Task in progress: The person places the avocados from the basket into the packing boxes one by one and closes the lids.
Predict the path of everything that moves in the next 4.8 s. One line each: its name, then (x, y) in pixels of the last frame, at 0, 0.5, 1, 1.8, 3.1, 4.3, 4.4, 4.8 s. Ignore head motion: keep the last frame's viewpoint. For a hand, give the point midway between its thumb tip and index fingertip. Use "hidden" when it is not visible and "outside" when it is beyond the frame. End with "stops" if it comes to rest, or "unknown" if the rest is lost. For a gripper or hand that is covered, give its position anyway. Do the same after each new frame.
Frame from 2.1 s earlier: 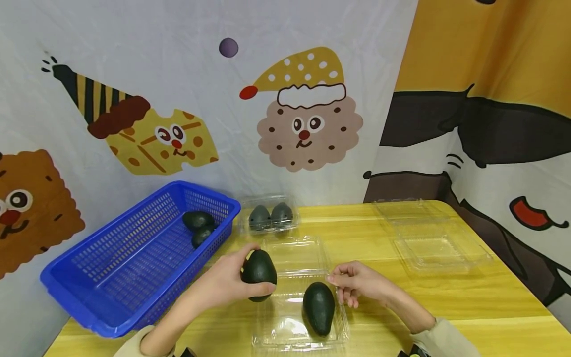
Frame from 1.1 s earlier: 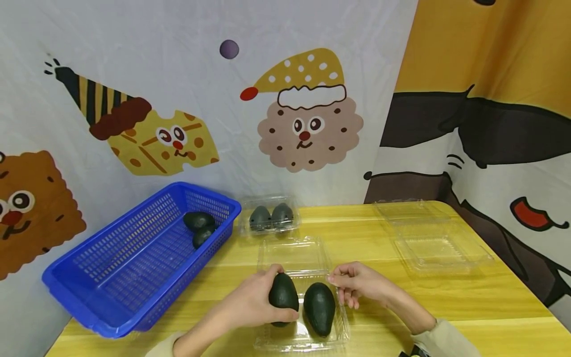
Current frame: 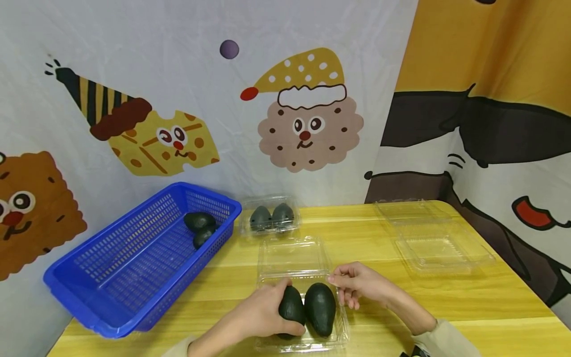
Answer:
left hand: (301, 309) (301, 308) (298, 304) (287, 283) (263, 275) (264, 285) (264, 285) (265, 279)
right hand: (332, 288) (332, 288) (332, 288) (332, 287) (331, 271) (335, 278) stops

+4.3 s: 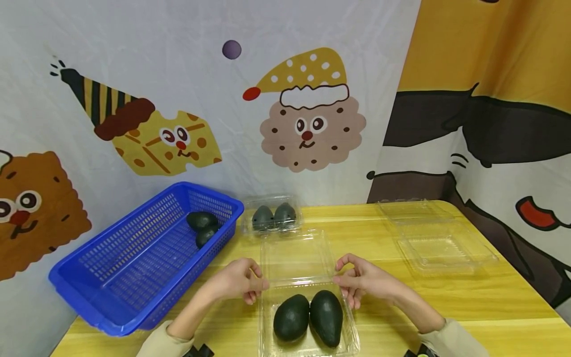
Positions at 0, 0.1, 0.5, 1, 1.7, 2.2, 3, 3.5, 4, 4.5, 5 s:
dark green avocado: (292, 317) (292, 317) (292, 310) (291, 300) (292, 295) (291, 291) (291, 288) (291, 288) (293, 281) (292, 273) (291, 267)
dark green avocado: (327, 317) (326, 317) (326, 311) (324, 301) (324, 297) (323, 294) (323, 290) (323, 290) (323, 282) (321, 273) (319, 266)
clear plastic clamshell box: (304, 302) (304, 303) (306, 296) (306, 287) (306, 288) (306, 291) (305, 289) (305, 290) (306, 284) (305, 275) (304, 268)
left hand: (267, 284) (266, 284) (267, 278) (267, 268) (268, 264) (266, 263) (265, 262) (267, 276) (268, 273) (268, 269) (265, 269)
right hand: (337, 277) (337, 278) (338, 274) (339, 268) (341, 264) (342, 263) (344, 262) (346, 281) (344, 275) (343, 268) (341, 264)

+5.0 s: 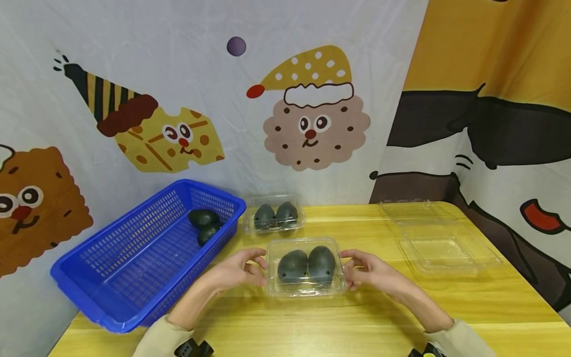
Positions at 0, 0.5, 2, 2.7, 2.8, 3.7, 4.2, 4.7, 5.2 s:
dark green avocado: (293, 267) (292, 266) (291, 264) (292, 263) (292, 263) (297, 262) (309, 258) (315, 255) (324, 250)
dark green avocado: (321, 266) (322, 266) (320, 262) (320, 262) (320, 262) (325, 261) (336, 255) (342, 253) (350, 248)
clear plastic clamshell box: (306, 268) (306, 267) (304, 264) (305, 264) (305, 264) (310, 262) (321, 257) (327, 254) (337, 249)
left hand: (267, 268) (270, 277) (274, 294) (274, 294) (274, 295) (282, 294) (296, 289) (304, 285) (313, 280)
right hand: (343, 265) (343, 273) (344, 288) (345, 288) (345, 288) (352, 285) (363, 277) (369, 274) (377, 269)

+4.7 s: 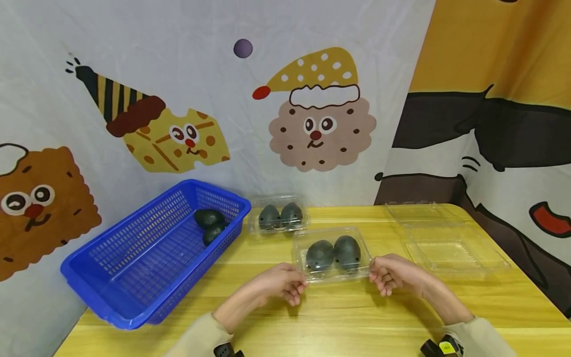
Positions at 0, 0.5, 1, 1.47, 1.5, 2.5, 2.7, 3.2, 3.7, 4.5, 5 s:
dark green avocado: (319, 256) (328, 251) (335, 247) (340, 240) (339, 240) (335, 221) (335, 218) (334, 214) stops
dark green avocado: (347, 254) (355, 250) (362, 244) (365, 240) (365, 239) (359, 219) (359, 216) (357, 213) stops
clear plastic clamshell box: (332, 255) (341, 250) (347, 245) (351, 239) (351, 239) (346, 219) (345, 216) (344, 212) stops
left hand: (309, 286) (317, 281) (326, 275) (330, 267) (330, 266) (327, 241) (327, 238) (326, 231) (326, 229) (330, 231) (339, 238)
right hand: (374, 276) (382, 271) (388, 264) (390, 258) (389, 257) (377, 231) (377, 228) (375, 225) (373, 223) (372, 226) (376, 229)

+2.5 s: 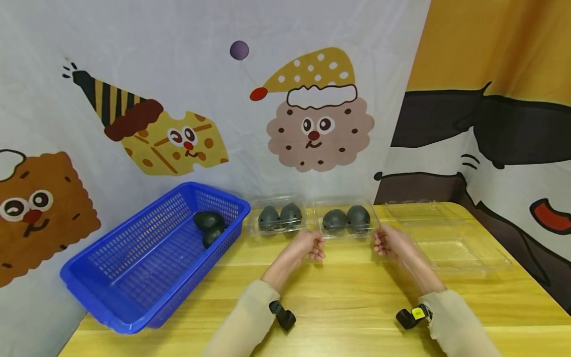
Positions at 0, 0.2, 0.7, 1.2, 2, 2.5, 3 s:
left hand: (326, 241) (326, 238) (325, 232) (326, 229) (330, 231) (339, 238) (349, 238)
right hand: (377, 231) (377, 228) (374, 224) (373, 222) (371, 225) (376, 229) (390, 220)

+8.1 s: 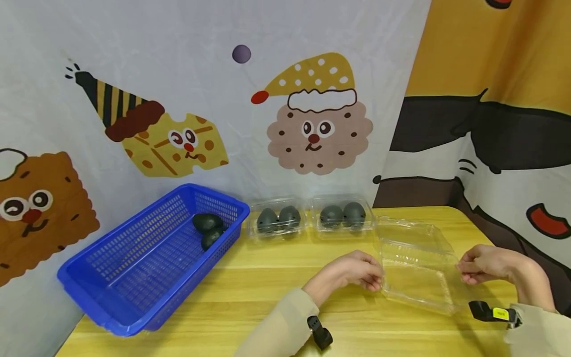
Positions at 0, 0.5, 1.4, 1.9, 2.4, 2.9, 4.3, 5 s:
clear plastic clamshell box: (417, 265) (416, 269) (416, 276) (418, 284) (417, 295) (408, 297) (370, 296) (344, 291)
left hand: (388, 279) (385, 281) (381, 288) (380, 298) (378, 308) (374, 318) (333, 320) (309, 317)

